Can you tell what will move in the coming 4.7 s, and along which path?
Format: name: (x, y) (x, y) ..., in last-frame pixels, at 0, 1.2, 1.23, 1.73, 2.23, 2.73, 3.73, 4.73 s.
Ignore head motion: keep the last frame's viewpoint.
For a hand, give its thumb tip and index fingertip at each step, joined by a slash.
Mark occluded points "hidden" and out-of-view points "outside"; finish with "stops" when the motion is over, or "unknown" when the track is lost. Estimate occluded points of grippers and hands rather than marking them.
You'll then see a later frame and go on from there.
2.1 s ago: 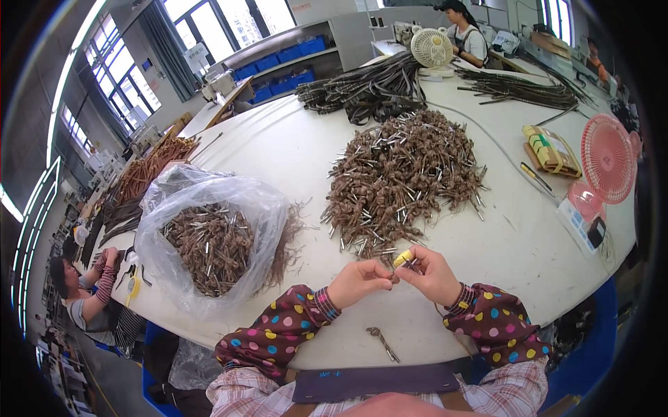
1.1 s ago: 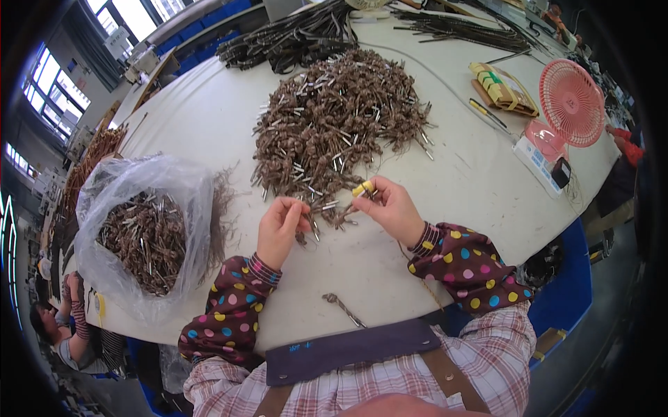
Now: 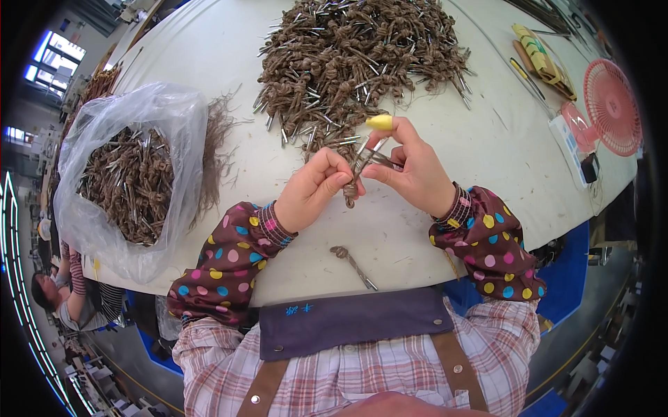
small metal thread snips: (384, 161) (377, 191) (376, 193) (366, 189) (347, 198) (350, 165) (382, 160) (389, 148)
knotted brown cord with metal tips: (356, 175) (354, 187) (350, 194) (337, 200) (339, 246) stops
knotted brown cord with metal tips: hidden hidden hidden hidden hidden (325, 148) (354, 159) (349, 158)
left hand: (345, 177)/(346, 177) (349, 189)/(346, 183) (348, 188)/(346, 183) (294, 157)/(295, 147) (314, 156)/(319, 130) (322, 155)/(307, 141) (326, 158)/(335, 141) (328, 160)/(329, 154)
right hand: (368, 165)/(374, 142) (360, 198)/(372, 188) (360, 200)/(371, 189) (362, 201)/(358, 175) (346, 213)/(346, 192) (339, 177)/(346, 152) (368, 163)/(371, 176) (372, 155)/(387, 140)

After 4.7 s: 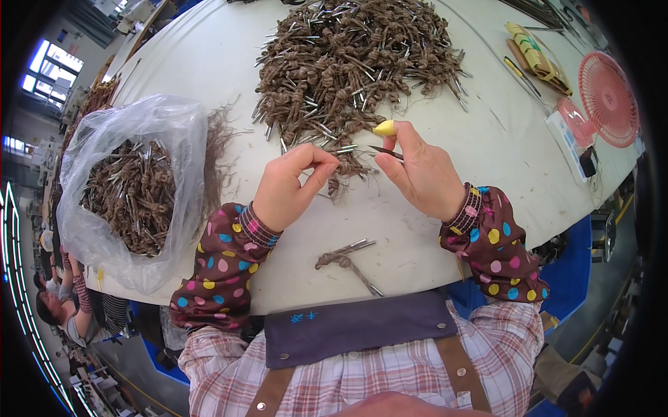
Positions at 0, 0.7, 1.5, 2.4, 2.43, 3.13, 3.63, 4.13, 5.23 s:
small metal thread snips: (388, 153) (356, 171) (380, 169) (353, 166) (353, 167) (376, 163) (382, 173) (387, 157) (375, 182)
knotted brown cord with metal tips: (350, 165) (347, 170) (354, 169) (340, 169) (341, 169) (341, 166) (349, 178) (356, 185) (344, 179)
left hand: (329, 168)/(329, 162) (334, 166)/(336, 166) (334, 172)/(344, 158) (331, 166)/(325, 162) (332, 168)/(325, 163) (318, 154)/(310, 152) (335, 174)/(337, 159) (342, 189)/(343, 187) (342, 176)/(345, 170)
right hand: (372, 161)/(386, 146) (362, 176)/(375, 167) (362, 178)/(362, 178) (351, 178)/(367, 162) (350, 177)/(365, 163) (357, 180)/(371, 152) (371, 187)/(379, 174) (371, 172)/(369, 152) (357, 187)/(370, 179)

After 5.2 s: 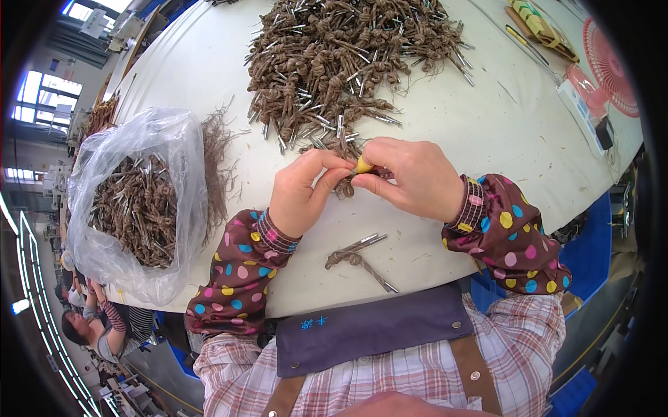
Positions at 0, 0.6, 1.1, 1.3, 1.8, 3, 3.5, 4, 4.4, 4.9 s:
small metal thread snips: (378, 172) (381, 139) (391, 132) (388, 136) (389, 133) (402, 131) (399, 133) (379, 167) stops
knotted brown cord with metal tips: (344, 172) (357, 178) (367, 172) (363, 177) (365, 175) (370, 173) (358, 173) (343, 161) stops
left hand: (342, 169)/(345, 163) (356, 182)/(356, 180) (337, 163)/(337, 142) (353, 180)/(358, 169) (348, 170)/(349, 164) (342, 190)/(353, 174) (344, 178)/(350, 180) (333, 161)/(329, 158) (339, 169)/(336, 164) (338, 163)/(334, 162)
right hand: (359, 180)/(373, 170) (359, 154)/(366, 141) (369, 156)/(367, 142) (365, 161)/(361, 144) (368, 160)/(363, 142) (381, 158)/(372, 147) (375, 166)/(360, 142) (353, 176)/(368, 165) stops

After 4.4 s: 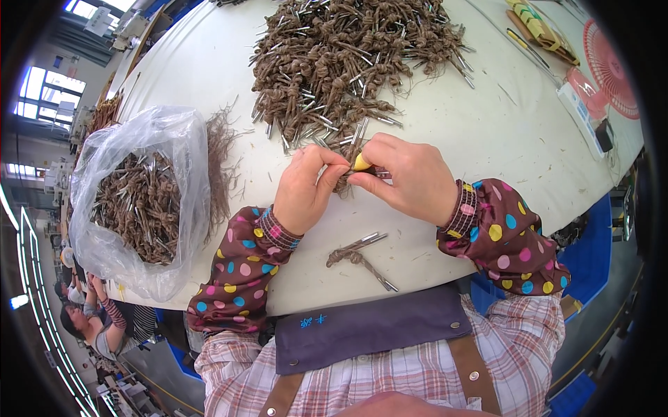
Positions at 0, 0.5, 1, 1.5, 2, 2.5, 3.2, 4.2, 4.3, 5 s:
small metal thread snips: (376, 172) (379, 169) (383, 166) (388, 144) (369, 154) (367, 158) (365, 161) (361, 183) (359, 183) (386, 155)
left hand: (341, 168)/(338, 164) (340, 163)/(336, 162) (340, 162)/(337, 160) (336, 165)/(335, 132) (345, 171)/(348, 148) (344, 171)/(347, 148) (347, 175)/(351, 152) (345, 174)/(341, 152) (346, 174)/(342, 153) (300, 147)/(299, 137)
right hand: (357, 178)/(372, 167) (357, 178)/(372, 167) (358, 175)/(371, 158) (367, 157)/(378, 136) (367, 166)/(379, 148) (369, 168)/(379, 153) (366, 168)/(376, 157) (371, 168)/(360, 151) (371, 167)/(359, 150) (374, 163)/(375, 131)

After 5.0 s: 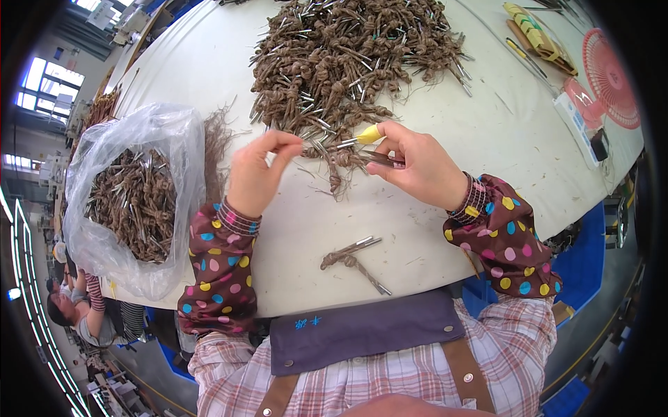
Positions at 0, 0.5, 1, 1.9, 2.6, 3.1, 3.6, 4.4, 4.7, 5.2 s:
small metal thread snips: (382, 160) (382, 160) (388, 150) (375, 156) (366, 167) (375, 153) (376, 157) (378, 155) (379, 155) (393, 135)
knotted brown cord with metal tips: (351, 160) (343, 245) stops
knotted brown cord with metal tips: hidden (330, 163) (351, 157) (345, 159) (346, 167) (361, 163) (358, 168) (346, 162) (354, 161) (365, 145)
loose brown thread scraps: (336, 188) (336, 188) (336, 188) (336, 188) (336, 188) (336, 188) (336, 188) (336, 188) (336, 188) (322, 217)
left hand: (297, 150)/(296, 140) (328, 184)/(325, 158) (294, 154)/(292, 126) (320, 160)/(321, 155) (331, 170)/(330, 164) (339, 163)/(331, 142) (323, 157)/(324, 152) (339, 168)/(338, 165) (322, 159)/(320, 154) (327, 221)/(341, 192)
right hand: (370, 168)/(371, 136) (369, 172)/(358, 151) (369, 161)/(368, 151) (358, 165)/(377, 136) (363, 173)/(374, 162) (362, 165)/(367, 147) (358, 171)/(359, 166) (364, 175)/(372, 171) (367, 159)/(376, 142) (380, 146)/(383, 141)

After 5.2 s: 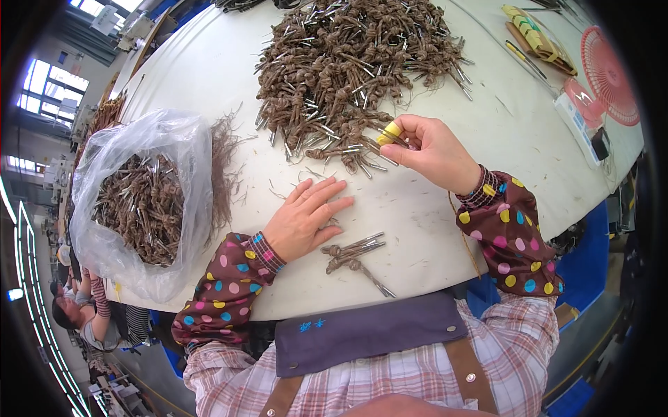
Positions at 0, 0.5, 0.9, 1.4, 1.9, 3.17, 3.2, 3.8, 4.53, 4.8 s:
small metal thread snips: (396, 140) (385, 163) (387, 161) (383, 159) (392, 144) hidden hidden (378, 134) (360, 188) (373, 186)
knotted brown cord with metal tips: (368, 149) (354, 164) (351, 176) (353, 176) (355, 178) (346, 184) (351, 186) (332, 172) (339, 180) (341, 180)
loose brown thread scraps: (327, 220) (247, 204) stops
left hand: (332, 224)/(346, 196) (252, 194)/(250, 175) (344, 188)/(346, 168) (342, 186)/(346, 168) (340, 187)/(352, 180) (325, 195)/(326, 192) (331, 193)/(332, 190) (328, 173)/(329, 171) (340, 183)/(337, 178) (341, 184)/(337, 179)
right hand: (383, 150)/(386, 146) (378, 171)/(380, 156) (373, 174)/(377, 158) (363, 173)/(368, 160) (365, 162)/(367, 157) (346, 168)/(347, 163) (353, 165)/(354, 159) (375, 144)/(383, 128) (355, 194)/(366, 182) (355, 192)/(366, 179)

